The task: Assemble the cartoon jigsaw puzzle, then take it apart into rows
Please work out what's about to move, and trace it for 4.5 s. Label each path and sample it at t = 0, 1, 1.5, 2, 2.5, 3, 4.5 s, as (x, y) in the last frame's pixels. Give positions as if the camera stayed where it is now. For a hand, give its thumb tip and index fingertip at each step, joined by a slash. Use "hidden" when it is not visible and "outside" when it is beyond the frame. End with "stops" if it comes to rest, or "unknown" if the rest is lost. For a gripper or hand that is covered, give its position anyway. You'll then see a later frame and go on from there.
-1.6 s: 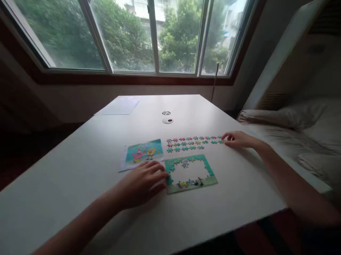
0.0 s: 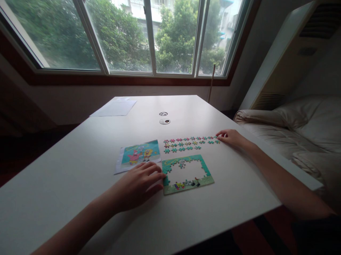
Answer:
right hand: (218, 138)/(216, 137) (218, 139)/(216, 137) (219, 139)/(217, 137) (221, 138)/(219, 137) (223, 136)/(220, 136) (223, 136)/(220, 136) (192, 139)/(190, 136)

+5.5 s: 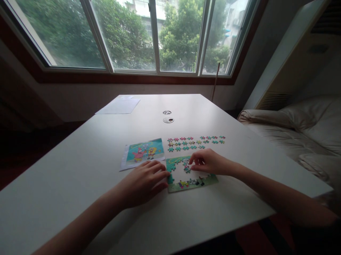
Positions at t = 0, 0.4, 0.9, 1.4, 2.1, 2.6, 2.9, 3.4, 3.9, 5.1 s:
teal patterned jigsaw piece: (190, 166) (187, 172) (187, 170) (188, 171) (191, 176) stops
left hand: (166, 184)/(171, 178) (166, 184)/(170, 178) (166, 184)/(171, 178) (167, 184)/(171, 178) (168, 185)/(174, 178) (183, 195)/(191, 180) (184, 196)/(191, 181) (164, 179)/(170, 164) (167, 179)/(171, 166) (166, 180)/(171, 166)
right hand: (193, 169)/(191, 167) (189, 175)/(186, 172) (192, 171)/(191, 171) (193, 171)/(192, 171) (196, 174)/(196, 175) (196, 174)/(196, 175) (196, 175)/(196, 175) (211, 176)/(201, 156) (214, 179)/(202, 159) (182, 142)/(182, 140)

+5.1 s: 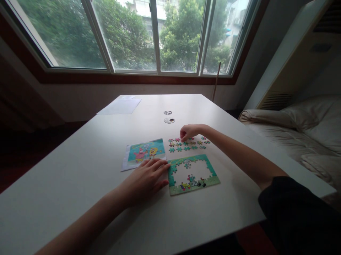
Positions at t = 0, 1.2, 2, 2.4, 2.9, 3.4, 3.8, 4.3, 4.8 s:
pink jigsaw piece: (183, 139) (186, 177) (188, 179) stops
pink jigsaw piece: (177, 140) (177, 140) (177, 140) (177, 139) (182, 148) (184, 171) (182, 177) (177, 174) (178, 170)
left hand: (168, 181)/(172, 167) (170, 189)/(172, 167) (170, 189)/(172, 167) (170, 188)/(172, 167) (169, 189)/(173, 167) (169, 189)/(173, 168) (170, 190)/(173, 168) (175, 176)/(176, 178) (177, 173)/(174, 176)
right hand: (183, 143)/(183, 141) (185, 179)/(184, 177) (183, 144)/(182, 144) (176, 142)/(177, 139) (183, 152)/(182, 149) (185, 172)/(184, 169) (183, 178)/(181, 175) (181, 172)/(179, 170) (180, 168)/(177, 166)

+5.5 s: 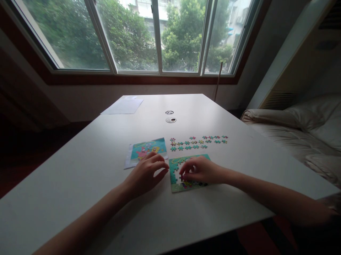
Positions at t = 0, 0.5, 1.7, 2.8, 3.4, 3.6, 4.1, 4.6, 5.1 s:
green patterned jigsaw piece: (217, 137) (217, 137) (217, 137) (217, 137) (219, 136) (215, 133) (198, 147) (198, 155) (195, 166)
left hand: (167, 169)/(169, 171) (169, 174)/(171, 176) (182, 203)/(193, 188) (170, 179)/(171, 163) (170, 178)/(172, 162) (170, 177)/(172, 162) (170, 176)/(171, 162) (172, 177)/(174, 164) (185, 197)/(194, 179)
right hand: (185, 178)/(180, 176) (185, 177)/(181, 176) (208, 140)/(207, 141) (225, 136)/(224, 136) (219, 138)/(219, 137) (214, 136)/(215, 134) (200, 150)/(195, 149) (199, 156)/(194, 153) (194, 168)/(191, 169)

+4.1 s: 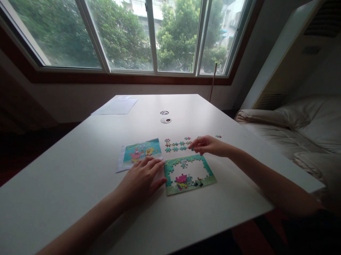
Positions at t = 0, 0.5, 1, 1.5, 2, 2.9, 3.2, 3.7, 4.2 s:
green patterned jigsaw piece: (190, 149) (190, 156) (188, 168) (186, 169) (186, 168) (175, 164) (178, 164) stops
left hand: (164, 178)/(166, 163) (166, 179)/(169, 165) (179, 199)/(189, 181) (179, 199)/(189, 182) (180, 193)/(186, 180) (173, 171)/(172, 171) (175, 170)/(176, 167) (177, 165)/(177, 168) (176, 162)/(175, 166)
right hand: (194, 151)/(190, 150) (194, 156)/(188, 154) (189, 169)/(186, 170) (187, 167)/(184, 169) (188, 165)/(184, 166) (180, 168)/(176, 163) (184, 163)/(182, 164) (187, 160)/(183, 161) (187, 163)/(183, 161)

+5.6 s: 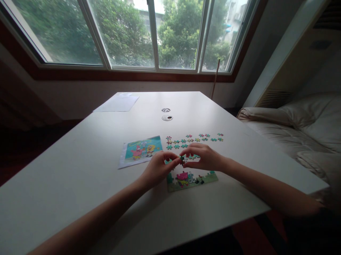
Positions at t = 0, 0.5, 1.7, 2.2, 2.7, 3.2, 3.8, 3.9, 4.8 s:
green patterned jigsaw piece: (182, 160) (187, 166) (187, 167) (187, 170) stops
left hand: (181, 159)/(182, 164) (176, 175)/(179, 174) (185, 188)/(190, 175) (185, 190)/(189, 182) (185, 191)/(190, 180) (181, 182)/(185, 176) (178, 191)/(187, 176) (179, 192)/(187, 176) (165, 168)/(166, 163)
right hand: (185, 167)/(181, 158) (193, 173)/(187, 164) (189, 164)/(187, 163) (189, 172)/(187, 163) (187, 171)/(187, 164) (193, 161)/(195, 156) (208, 166)/(202, 155) (208, 166)/(202, 155) (221, 136)/(221, 135)

